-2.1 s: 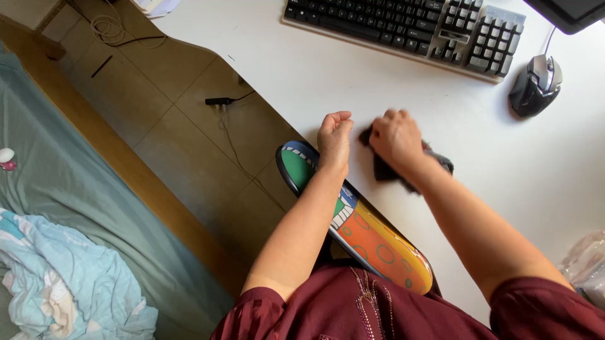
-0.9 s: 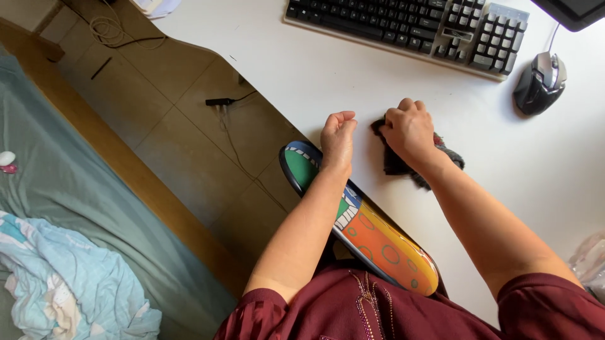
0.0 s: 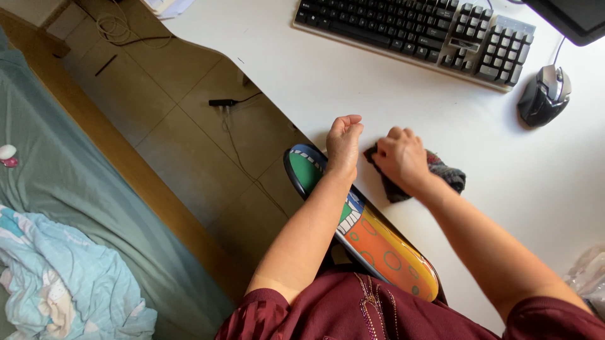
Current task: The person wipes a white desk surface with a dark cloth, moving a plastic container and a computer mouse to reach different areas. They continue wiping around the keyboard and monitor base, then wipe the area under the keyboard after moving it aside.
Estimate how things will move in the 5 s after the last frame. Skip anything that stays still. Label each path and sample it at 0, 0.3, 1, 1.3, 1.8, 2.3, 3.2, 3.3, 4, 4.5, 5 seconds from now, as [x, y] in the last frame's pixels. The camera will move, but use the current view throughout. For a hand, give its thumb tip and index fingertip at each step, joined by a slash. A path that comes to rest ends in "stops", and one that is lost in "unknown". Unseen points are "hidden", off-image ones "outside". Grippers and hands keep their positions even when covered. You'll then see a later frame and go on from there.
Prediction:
dark knitted cloth: [416, 175] [421, 173] [420, 174] [419, 154] [458, 157] [405, 165] [427, 165] [426, 166] [421, 162] [432, 175] [431, 181]
right hand: [380, 158]/[386, 156] [377, 160]/[382, 159] [378, 154]/[383, 155] [405, 120]/[417, 120] [479, 121]/[486, 125] [389, 151]/[384, 136] [424, 140]/[422, 123] [422, 143]/[421, 124] [416, 137]/[419, 118] [430, 150]/[430, 131] [430, 157]/[431, 138]

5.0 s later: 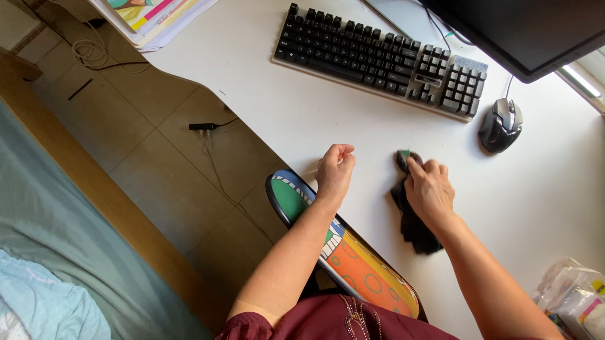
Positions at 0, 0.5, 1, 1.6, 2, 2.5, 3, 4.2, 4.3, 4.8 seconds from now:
dark knitted cloth: [411, 203] [412, 187] [411, 174] [416, 168] [422, 203] [365, 161] [326, 129] [386, 190] [375, 185] [266, 90]
left hand: [352, 158]/[352, 151] [351, 158]/[351, 152] [351, 160]/[351, 153] [363, 165]/[363, 158] [367, 171]/[367, 162] [366, 195]/[372, 154] [322, 146]/[317, 125] [378, 196]/[380, 178] [362, 190]/[366, 170] [314, 158]/[282, 126]
right hand: [410, 180]/[410, 162] [412, 161]/[412, 145] [411, 149]/[413, 135] [423, 138]/[425, 128] [422, 176]/[423, 160] [372, 197]/[379, 165] [326, 141]/[328, 133] [384, 201]/[389, 194] [375, 193]/[379, 182] [262, 112]/[262, 78]

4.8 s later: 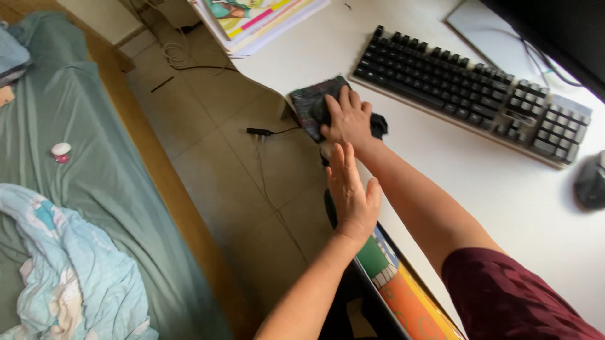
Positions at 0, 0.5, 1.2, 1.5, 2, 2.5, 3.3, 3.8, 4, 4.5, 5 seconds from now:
dark knitted cloth: [329, 110] [325, 144] [307, 114] [318, 130] [306, 91] [304, 96] [399, 161] [541, 263] [520, 277] [468, 223] [464, 235]
left hand: [373, 181]/[348, 146] [359, 160]/[326, 140] [360, 158]/[332, 138] [365, 157]/[336, 133] [361, 160]/[333, 137] [362, 159]/[335, 135] [372, 172]/[353, 145] [368, 178]/[352, 153] [376, 179]/[361, 153] [440, 211]/[438, 183] [432, 209]/[432, 188]
right hand: [322, 129]/[327, 97] [317, 155]/[310, 145] [308, 120]/[304, 109] [321, 135]/[316, 128] [305, 101]/[312, 87] [305, 107]/[308, 92] [385, 172]/[385, 148] [526, 260]/[542, 241] [502, 281]/[510, 256] [468, 218]/[469, 196] [464, 229]/[466, 206]

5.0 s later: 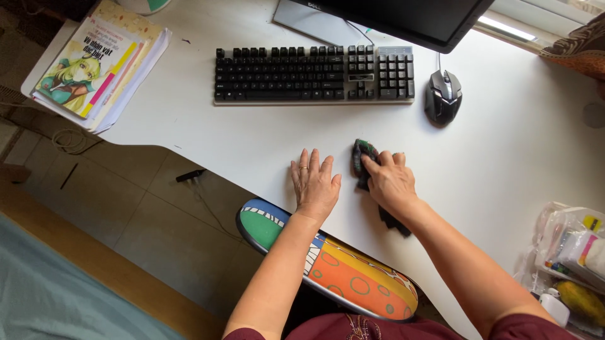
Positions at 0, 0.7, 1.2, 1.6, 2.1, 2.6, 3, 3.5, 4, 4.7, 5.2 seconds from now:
dark knitted cloth: [374, 185] [368, 154] [371, 155] [370, 159] [374, 156] [379, 144] [375, 150] [371, 174] [380, 164] [380, 222] [457, 183]
left hand: [339, 177]/[330, 159] [337, 177]/[329, 159] [337, 175]/[329, 159] [338, 175]/[329, 160] [340, 178]/[331, 163] [338, 178]/[330, 160] [340, 179]/[330, 159] [341, 167]/[326, 156] [333, 162]/[327, 157] stops
right hand: [372, 181]/[365, 161] [362, 143]/[358, 125] [366, 142]/[360, 127] [365, 148]/[359, 130] [367, 145]/[362, 127] [370, 125]/[376, 114] [365, 134]/[370, 125] [360, 162]/[365, 152] [367, 143]/[376, 136] [373, 214]/[376, 204] [463, 171]/[472, 162]

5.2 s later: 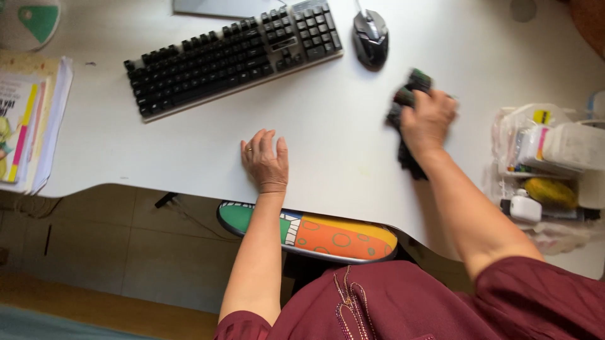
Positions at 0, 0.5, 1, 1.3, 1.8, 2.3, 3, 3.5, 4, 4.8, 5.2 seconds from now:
dark knitted cloth: [408, 123] [410, 181] [426, 192] stops
clear plastic container of small items: [550, 175] [550, 175] [550, 175] [544, 197] [530, 193] [529, 150] [521, 51] [512, 58] stops
clear plastic protractor: hidden hidden hidden hidden hidden hidden [536, 189] [532, 192] [522, 194] [575, 47] [527, 54]
left hand: [281, 139]/[274, 134] [280, 136]/[275, 127] [484, 189]/[477, 162] [507, 192]/[494, 160] [495, 188]/[493, 159] [496, 140]/[502, 110] [485, 40]/[489, 17] [460, 62]/[454, 38] [453, 102]/[454, 74] [442, 118]/[449, 97] [439, 120]/[450, 105]
right hand: [409, 110]/[414, 97] [403, 189]/[404, 166] [600, 228]/outside outside [581, 205]/[595, 193] [586, 161]/[600, 148] [587, 52]/outside [546, 201]/[556, 169] [528, 198]/[545, 190] [577, 50]/outside [528, 70]/[554, 65]

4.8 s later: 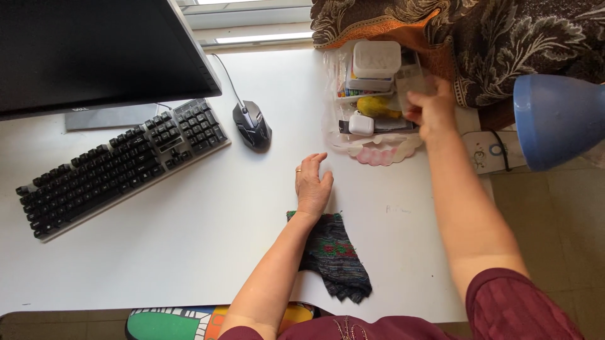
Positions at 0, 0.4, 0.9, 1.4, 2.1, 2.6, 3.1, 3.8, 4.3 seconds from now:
dark knitted cloth: [333, 255] [333, 255] [330, 257] [447, 210] [343, 238] [507, 253] [447, 213] [444, 246] [449, 259]
clear plastic protractor: [410, 87] [377, 100] hidden hidden hidden hidden hidden hidden hidden
left hand: [328, 175]/[326, 155] [327, 176]/[330, 161] [322, 168]/[322, 154] [327, 167]/[325, 156] [329, 180]/[328, 168] [354, 196]/[356, 182] [363, 199]/[369, 187] [400, 216]/[406, 204] [399, 217]/[404, 206]
right hand: [409, 91]/[432, 75] [380, 116]/[405, 101] [313, 265]/[305, 226] [452, 202]/[457, 187] [330, 234]/[324, 225] [529, 230]/[526, 221] [458, 206]/[444, 186] [455, 239]/[436, 221] [459, 250]/[440, 231]

